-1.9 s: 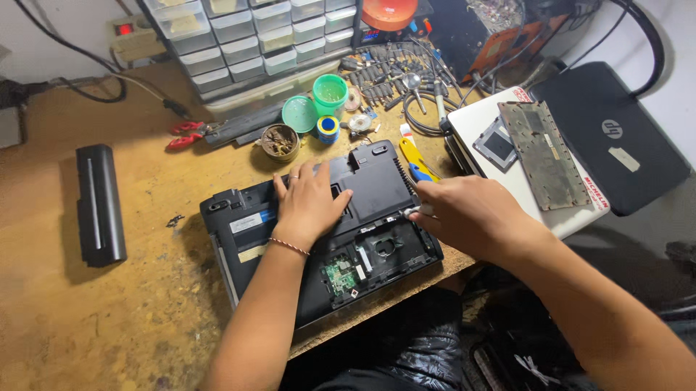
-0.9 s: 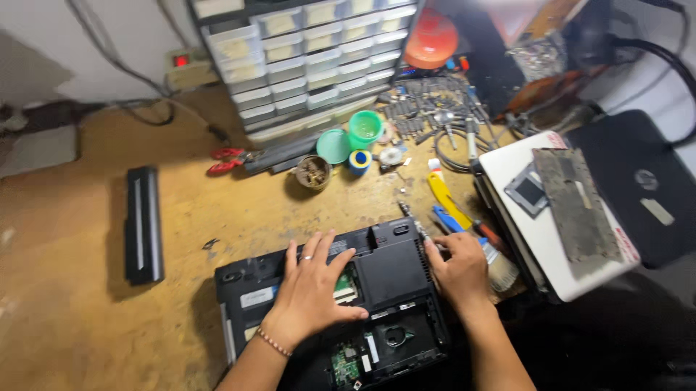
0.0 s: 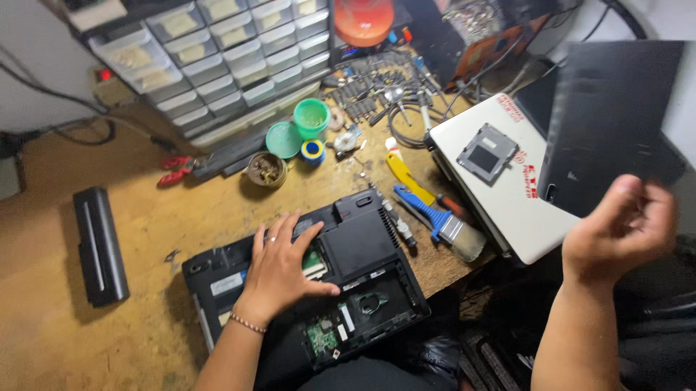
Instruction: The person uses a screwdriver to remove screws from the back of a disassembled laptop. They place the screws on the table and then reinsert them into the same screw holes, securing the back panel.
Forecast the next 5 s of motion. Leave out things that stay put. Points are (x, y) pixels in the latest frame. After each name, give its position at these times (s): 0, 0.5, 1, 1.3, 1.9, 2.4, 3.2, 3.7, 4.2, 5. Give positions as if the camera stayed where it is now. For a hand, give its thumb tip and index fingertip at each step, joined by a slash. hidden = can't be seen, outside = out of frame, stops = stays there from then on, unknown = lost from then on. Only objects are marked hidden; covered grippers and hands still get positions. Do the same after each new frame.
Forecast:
black vented laptop back panel: (609, 125) (393, 312) (401, 307) (378, 297) (357, 324) (354, 326) (350, 320) (352, 332) (354, 326) (349, 321)
left hand: (338, 292)/(318, 225) (323, 270)/(319, 239) (322, 271)/(317, 249) (314, 260)/(313, 241) stops
right hand: (634, 183)/(625, 189) (386, 333)/(393, 339) (398, 357)/(399, 348) (417, 290)/(407, 276) (362, 309)/(369, 296) (371, 356)/(351, 315) (356, 358)/(344, 309) (360, 370)/(349, 322) (364, 363)/(349, 317) (348, 359)/(334, 321)

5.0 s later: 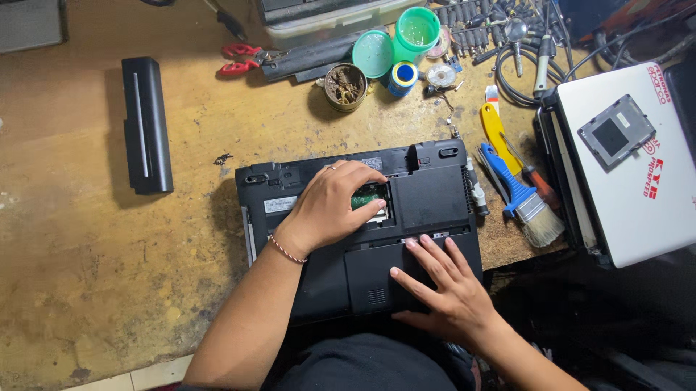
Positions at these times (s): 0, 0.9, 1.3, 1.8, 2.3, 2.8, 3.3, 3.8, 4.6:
black vented laptop back panel: (406, 276) (405, 274) (406, 283) (408, 292) (406, 279) (405, 269) (409, 270) (414, 263) (418, 250)
left hand: (381, 203)/(383, 184) (381, 204)/(383, 184) (380, 203)/(382, 184) (380, 205)/(382, 184) (381, 204)/(382, 185) (380, 203)/(383, 184) (381, 204)/(382, 185) (386, 273)/(394, 181) (398, 264)/(407, 189)
right hand: (392, 311)/(391, 271) (402, 310)/(395, 269) (392, 322)/(394, 276) (397, 333)/(394, 285) (392, 316)/(393, 270) (397, 309)/(390, 263) (383, 309)/(384, 263) (390, 269)/(414, 233) (478, 186)/(482, 184)

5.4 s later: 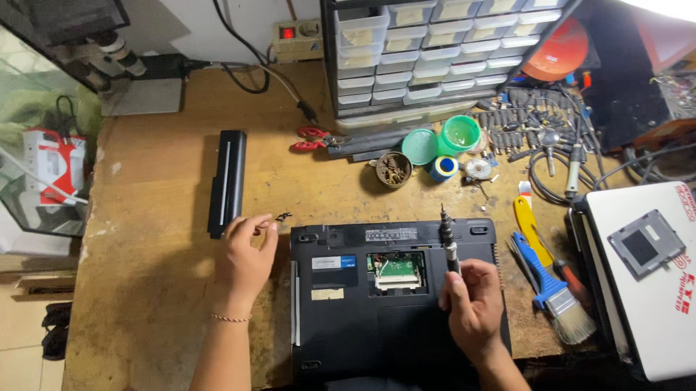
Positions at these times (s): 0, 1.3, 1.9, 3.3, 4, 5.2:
silver and black screwdriver: (450, 252) (422, 255) (464, 298) (505, 313) (491, 311) (459, 294)
tiny black screw: hidden (280, 218) (364, 283) (447, 293) (448, 291) hidden
left hand: (273, 225)/(271, 218) (275, 220)/(276, 223) (358, 284)/(352, 288) (425, 304)/(436, 288) (430, 306)/(441, 289) (460, 298)/(492, 235)
right hand: (455, 275)/(458, 272) (430, 269)/(433, 266) (484, 316)/(503, 303) (502, 319)/(521, 318) (480, 315)/(491, 308) (462, 299)/(476, 287)

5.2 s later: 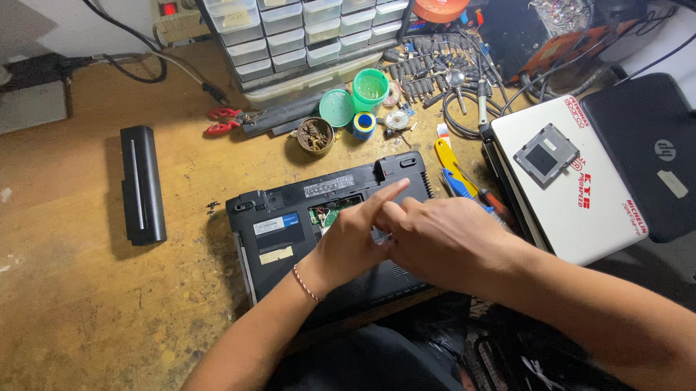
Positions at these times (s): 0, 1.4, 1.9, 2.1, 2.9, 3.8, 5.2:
silver and black screwdriver: (385, 236) (390, 240) (400, 234) (391, 233) (401, 245) (376, 223) (363, 243)
tiny black screw: hidden hidden hidden hidden hidden (210, 211) (274, 236)
left hand: (393, 241)/(404, 174) (401, 251)/(412, 172) (399, 242)/(403, 180) (405, 256)/(406, 176) (344, 228)/(342, 191) (210, 216)/(212, 214) (277, 242)/(272, 237)
right hand: (392, 241)/(403, 227) (427, 244)/(422, 235) (401, 242)/(405, 200) (416, 236)/(416, 225) (401, 252)/(413, 242) (393, 228)/(392, 226) (385, 246)/(392, 244)

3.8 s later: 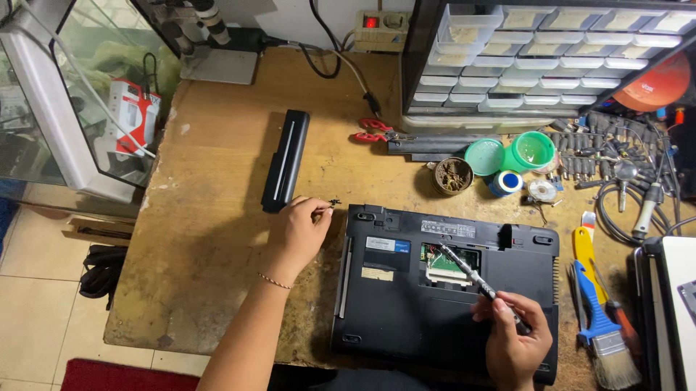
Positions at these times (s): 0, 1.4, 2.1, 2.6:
silver and black screwdriver: (482, 286) (470, 304) (484, 321) (492, 328)
tiny black screw: (329, 206) (396, 263) (423, 292) (428, 304)
left hand: (328, 211)/(329, 209) (396, 269)/(395, 263) (420, 298)/(420, 291) (426, 311)/(427, 307)
right hand: (500, 299)/(498, 296) (495, 319)/(503, 320) (497, 328)/(520, 337) (500, 334)/(531, 341)

